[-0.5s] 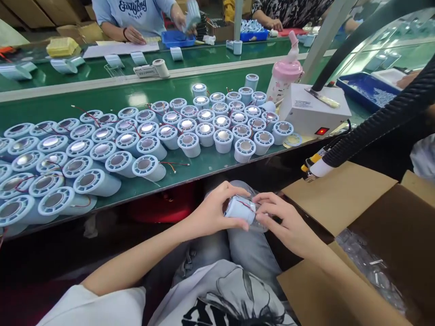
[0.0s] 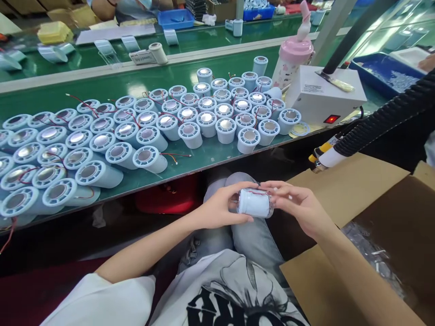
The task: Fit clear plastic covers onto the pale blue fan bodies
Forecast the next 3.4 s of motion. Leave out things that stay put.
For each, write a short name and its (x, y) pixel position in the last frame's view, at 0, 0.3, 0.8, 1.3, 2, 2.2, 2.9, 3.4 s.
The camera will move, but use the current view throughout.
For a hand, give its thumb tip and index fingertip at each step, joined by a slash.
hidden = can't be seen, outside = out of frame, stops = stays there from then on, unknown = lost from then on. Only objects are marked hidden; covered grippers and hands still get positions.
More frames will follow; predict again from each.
pale blue fan body: (254, 204) (255, 208) (259, 212) (260, 212) (266, 204) (291, 188) (290, 197) (281, 214)
clear plastic cover: (262, 205) (263, 209) (266, 213) (266, 213) (271, 206) (295, 192) (294, 199) (284, 215)
left hand: (255, 224)/(260, 188) (255, 229)/(261, 188) (256, 239)/(268, 191) (256, 238)/(269, 193) (260, 227)/(269, 178) (290, 196)/(296, 166) (288, 215)/(300, 184) (271, 240)/(289, 198)
right hand: (270, 205)/(269, 204) (267, 226)/(265, 203) (275, 223)/(271, 201) (276, 206)/(270, 201) (277, 190)/(264, 204) (302, 182)/(282, 188) (302, 188)/(280, 206) (293, 229)/(285, 200)

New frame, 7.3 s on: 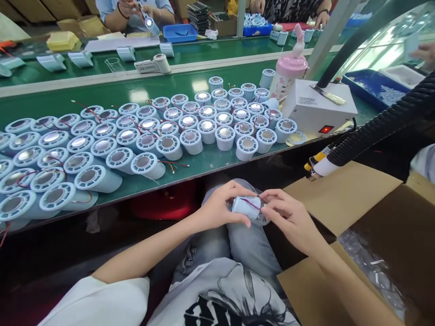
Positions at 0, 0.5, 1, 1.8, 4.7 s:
pale blue fan body: (246, 208) (254, 210) (258, 215) (260, 217) hidden
left hand: (255, 228)/(256, 198) (256, 229)/(260, 193) (254, 240)/(268, 196) (255, 242)/(269, 198) (198, 111)/(178, 117)
right hand: (263, 209)/(264, 223) (264, 227)/(262, 209) (271, 228)/(269, 207) (275, 207)/(269, 206) unknown

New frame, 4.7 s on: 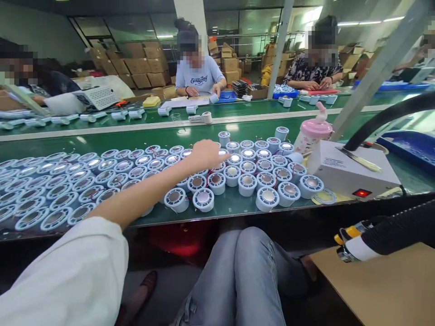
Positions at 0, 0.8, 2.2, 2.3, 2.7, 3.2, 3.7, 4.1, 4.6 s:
pale blue fan body: (216, 160) (241, 254) (272, 278) (272, 280) (275, 291) (278, 295) (278, 295) (278, 297) (275, 288)
clear plastic cover: hidden (328, 316) (282, 285) (283, 288) (286, 298) (286, 300) (286, 302) (284, 301) (281, 293)
left hand: (231, 157)/(215, 160) (246, 234)/(251, 244) (273, 308)/(283, 262) (273, 302)/(280, 259) outside/(287, 267) outside/(288, 269) outside/(289, 269) outside/(290, 277) (271, 318)/(282, 262)

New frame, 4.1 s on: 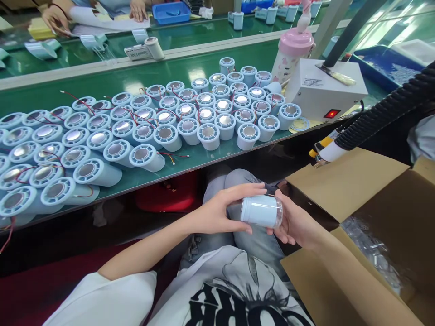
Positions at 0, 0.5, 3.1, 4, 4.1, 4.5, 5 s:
pale blue fan body: hidden hidden (210, 202) (249, 199) (248, 198) (251, 206) (254, 208)
clear plastic cover: hidden hidden (267, 213) (258, 200) (258, 201) (259, 207) (261, 209)
left hand: (252, 238)/(269, 193) (256, 224)/(261, 186) (207, 175)/(216, 192) (251, 220)/(254, 183) (251, 216)/(252, 182) (250, 230)/(257, 185) (249, 235)/(261, 188)
right hand: (270, 190)/(265, 219) (269, 228)/(271, 199) (258, 218)/(245, 202) (264, 199)/(264, 198) (261, 214)/(258, 196) (265, 220)/(261, 196) (268, 212)/(263, 196)

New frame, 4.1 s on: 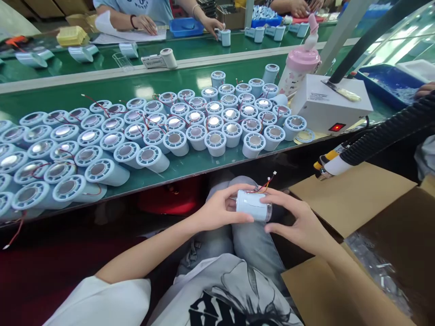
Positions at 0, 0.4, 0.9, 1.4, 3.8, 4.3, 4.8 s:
pale blue fan body: (252, 206) (256, 213) (258, 216) (260, 216) hidden hidden hidden
clear plastic cover: (262, 209) (264, 215) (265, 217) (265, 218) hidden hidden hidden
pale blue fan body: hidden hidden hidden hidden hidden (148, 164) (224, 208)
left hand: (255, 225)/(257, 190) (253, 239)/(262, 193) (252, 243)/(266, 196) (254, 244)/(269, 198) (153, 108)/(140, 113) (161, 165)/(145, 161) (225, 181)/(233, 205)
right hand: (265, 222)/(262, 204) (268, 229)/(265, 204) (272, 221)/(267, 204) (276, 201)/(268, 212) unknown

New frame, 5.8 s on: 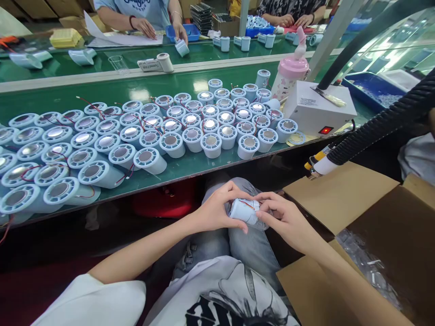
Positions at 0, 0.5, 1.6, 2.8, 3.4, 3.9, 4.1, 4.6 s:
pale blue fan body: (245, 211) (247, 209) (252, 218) (254, 215) (252, 217) (254, 225) (256, 231) (246, 229)
clear plastic cover: (262, 216) (257, 213) (259, 220) (261, 216) (259, 219) (261, 227) (270, 233) (287, 234)
left hand: (252, 234)/(255, 200) (250, 226)/(254, 194) (246, 245)/(261, 198) (251, 240)/(262, 199) (252, 240)/(256, 198) (252, 254)/(260, 204) (254, 254)/(259, 214) (246, 251)/(261, 218)
right hand: (256, 212)/(260, 223) (261, 228)/(256, 207) (269, 219)/(263, 207) (274, 201)/(258, 222) (266, 234)/(263, 219) (264, 245)/(265, 221) (271, 246)/(268, 216) (291, 245)/(292, 222)

